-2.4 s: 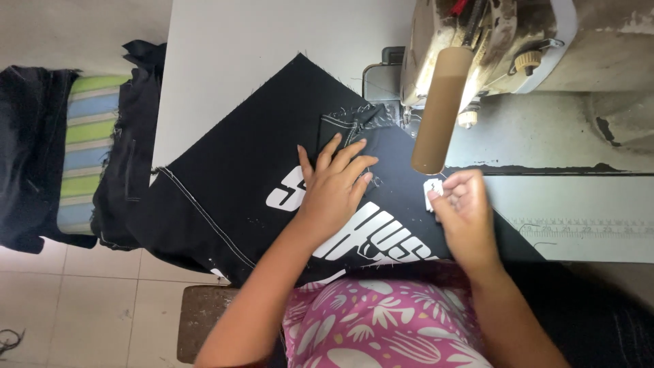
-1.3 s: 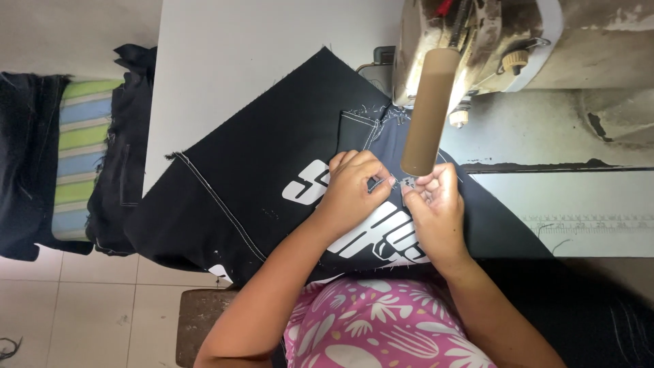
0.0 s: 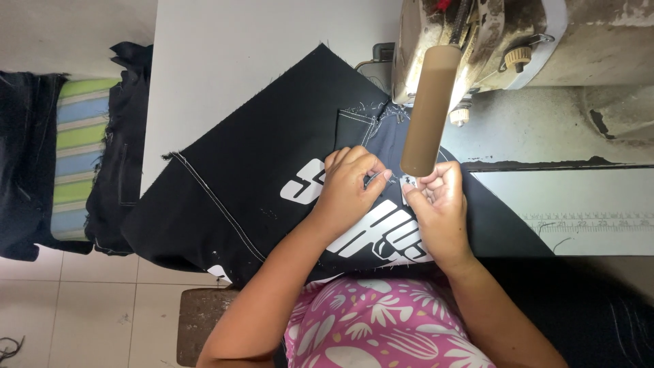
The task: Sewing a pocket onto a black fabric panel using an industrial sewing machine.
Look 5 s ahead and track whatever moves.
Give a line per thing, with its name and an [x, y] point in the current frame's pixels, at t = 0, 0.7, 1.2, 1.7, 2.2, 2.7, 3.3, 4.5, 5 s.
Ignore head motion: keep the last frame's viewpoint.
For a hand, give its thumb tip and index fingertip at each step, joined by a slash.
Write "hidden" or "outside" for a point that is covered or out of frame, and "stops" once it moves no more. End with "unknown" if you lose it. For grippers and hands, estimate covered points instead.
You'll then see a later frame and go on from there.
razor blade: [409, 188] [422, 191] [427, 188] [396, 194] [394, 195] [398, 194] [390, 195] [419, 192] [402, 198]
black pocket piece with white stitching: [358, 139] [355, 147] [347, 147] [345, 147] [344, 148] [343, 147] [343, 147] [351, 156] [351, 156]
left hand: [386, 174]/[381, 179] [380, 192]/[377, 182] [385, 188]/[375, 188] [379, 186]/[372, 189] [377, 183]/[372, 189] [374, 181]/[370, 185] [372, 180]/[370, 184] [389, 199]/[383, 194] [381, 189]/[379, 191]
right hand: [409, 186]/[423, 179] [423, 189]/[444, 177] [427, 184]/[448, 172] [398, 196]/[414, 185] [398, 198]/[410, 190] [398, 193]/[413, 189] [393, 197]/[405, 193] [422, 187]/[442, 180] [405, 199]/[416, 194]

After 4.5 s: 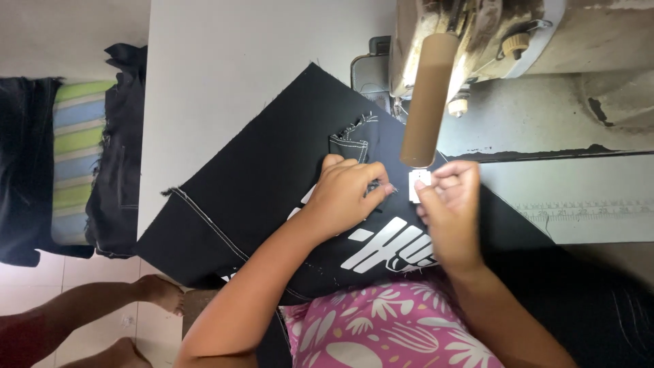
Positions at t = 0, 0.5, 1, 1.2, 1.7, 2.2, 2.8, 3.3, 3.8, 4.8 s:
razor blade: [419, 185] [401, 192] [395, 195] [422, 187] [397, 189] [394, 190] [390, 190] [391, 188] [401, 187] [405, 194]
black pocket piece with white stitching: [349, 151] [350, 151] [349, 149] [346, 149] [343, 148] [344, 148] [344, 147] [344, 146] [344, 143] [331, 137]
left hand: [389, 193]/[383, 188] [381, 184]/[379, 185] [376, 181]/[374, 183] [378, 182]/[377, 181] [374, 183]/[368, 182] [372, 182]/[369, 183] [370, 176]/[366, 179] [368, 174]/[366, 177] [363, 166]/[371, 172] [336, 157]/[344, 130]
right hand: [421, 180]/[441, 173] [405, 192]/[416, 187] [397, 200]/[410, 194] [424, 184]/[443, 179] [399, 190]/[415, 185] [397, 191]/[408, 185] [393, 190]/[404, 187] [394, 187]/[405, 185] [400, 185]/[415, 180] [407, 192]/[420, 184]

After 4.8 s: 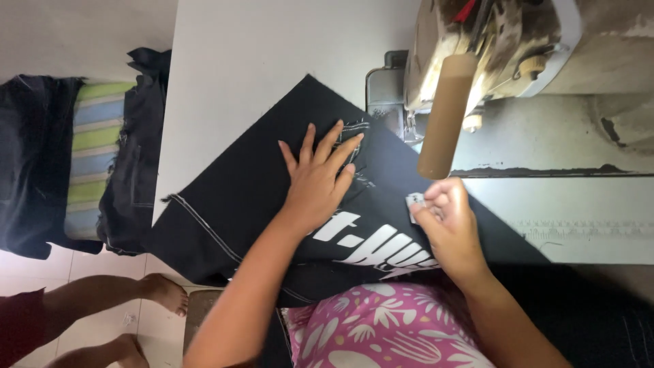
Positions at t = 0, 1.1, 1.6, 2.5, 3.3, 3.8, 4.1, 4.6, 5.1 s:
razor blade: [416, 205] [426, 193] [414, 197] [408, 201] [410, 195] [407, 195] [407, 196] [418, 198] [414, 200]
black pocket piece with white stitching: [345, 146] [379, 154] [375, 154] [376, 152] [372, 155] [373, 155] [373, 155] [359, 149] [367, 155]
left hand: [349, 166]/[359, 140] [408, 201]/[396, 193] [398, 191]/[391, 192] [393, 183]/[386, 186] [396, 190]/[390, 190] [394, 188]/[389, 190] [394, 188]/[389, 190] [385, 189]/[384, 188] [397, 195]/[388, 191]
right hand: [418, 204]/[431, 197] [426, 191]/[445, 181] [417, 200]/[428, 195] [410, 207]/[420, 203] [413, 199]/[424, 186] [410, 199]/[419, 196] [408, 200]/[419, 197] [417, 194]/[431, 189] [416, 199]/[430, 198]

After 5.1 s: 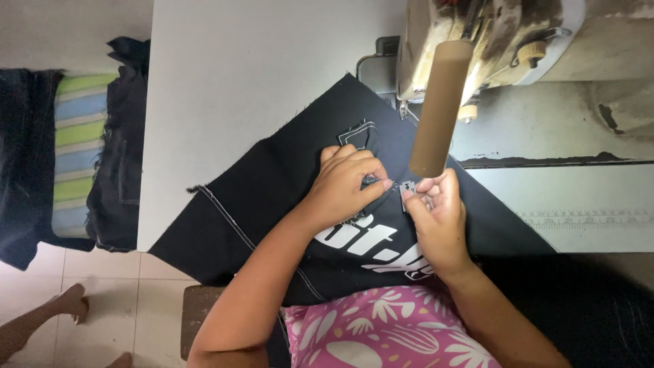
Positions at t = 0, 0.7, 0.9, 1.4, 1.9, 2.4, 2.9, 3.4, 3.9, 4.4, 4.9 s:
razor blade: [408, 192] [403, 192] [402, 194] [404, 189] [396, 192] [396, 192] [397, 193] [400, 192] [394, 194] [393, 193] [399, 186]
left hand: [390, 187]/[380, 184] [383, 184]/[379, 184] [380, 178]/[376, 179] [383, 185]/[376, 187] [380, 187]/[374, 191] [380, 187]/[375, 192] [379, 187]/[374, 190] [378, 184]/[376, 185] [380, 185]/[375, 188] [379, 184]/[374, 186] [383, 187]/[379, 186]
right hand: [409, 191]/[424, 190] [406, 193]/[418, 193] [403, 200]/[414, 197] [405, 190]/[424, 177] [399, 192]/[410, 187] [399, 192]/[410, 190] [398, 195]/[410, 191] [401, 192]/[417, 187] [397, 196]/[407, 191] [394, 198]/[404, 195] [400, 185]/[418, 172]

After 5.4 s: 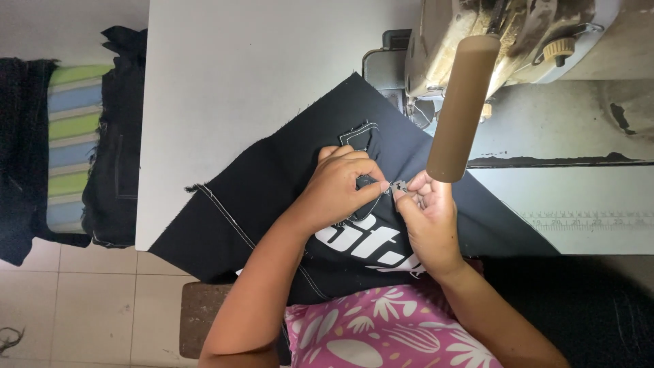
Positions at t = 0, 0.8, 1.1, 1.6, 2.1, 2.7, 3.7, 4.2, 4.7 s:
razor blade: [399, 191] [397, 191] [398, 191] [397, 191] [399, 189] [400, 189] [411, 185] [398, 188] [395, 189]
right hand: [402, 193]/[413, 186] [399, 195]/[410, 191] [400, 194]/[413, 190] [399, 194]/[410, 191] [401, 190]/[413, 188] [400, 189]/[412, 189] [410, 184]/[428, 184] [401, 189]/[413, 185] [398, 190]/[409, 187]

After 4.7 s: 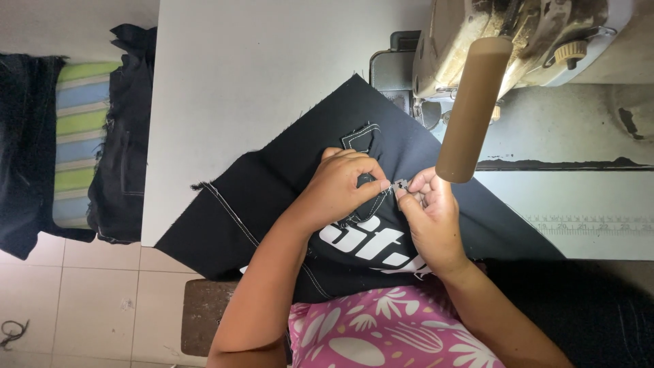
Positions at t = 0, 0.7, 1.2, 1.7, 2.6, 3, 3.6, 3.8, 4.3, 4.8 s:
razor blade: [401, 190] [399, 190] [400, 190] [399, 191] [401, 191] [523, 169] [612, 182] [612, 182] [636, 197] outside
black fabric panel with white lettering: [294, 194] [294, 194] [294, 194] [294, 194] [294, 194] [294, 194] [323, 170] [338, 164] [367, 184] [367, 184]
black pocket piece with white stitching: [364, 148] [365, 148] [360, 148] [361, 149] [331, 138] [307, 118] [326, 43] [375, 14] hidden hidden
left hand: [384, 185]/[384, 185] [385, 184]/[384, 185] [382, 185]/[382, 183] [382, 185]/[383, 183] [351, 162]/[353, 162] [316, 118]/[316, 117] [331, 34]/[328, 30] [387, 22]/[398, 15] unknown
right hand: [403, 191]/[415, 188] [401, 192]/[412, 190] [403, 190]/[414, 188] [401, 192]/[411, 190] [403, 191]/[414, 192] [521, 179]/[544, 169] [428, 203]/[438, 164] [455, 211]/[473, 174] [591, 215]/[610, 190] [653, 275]/outside

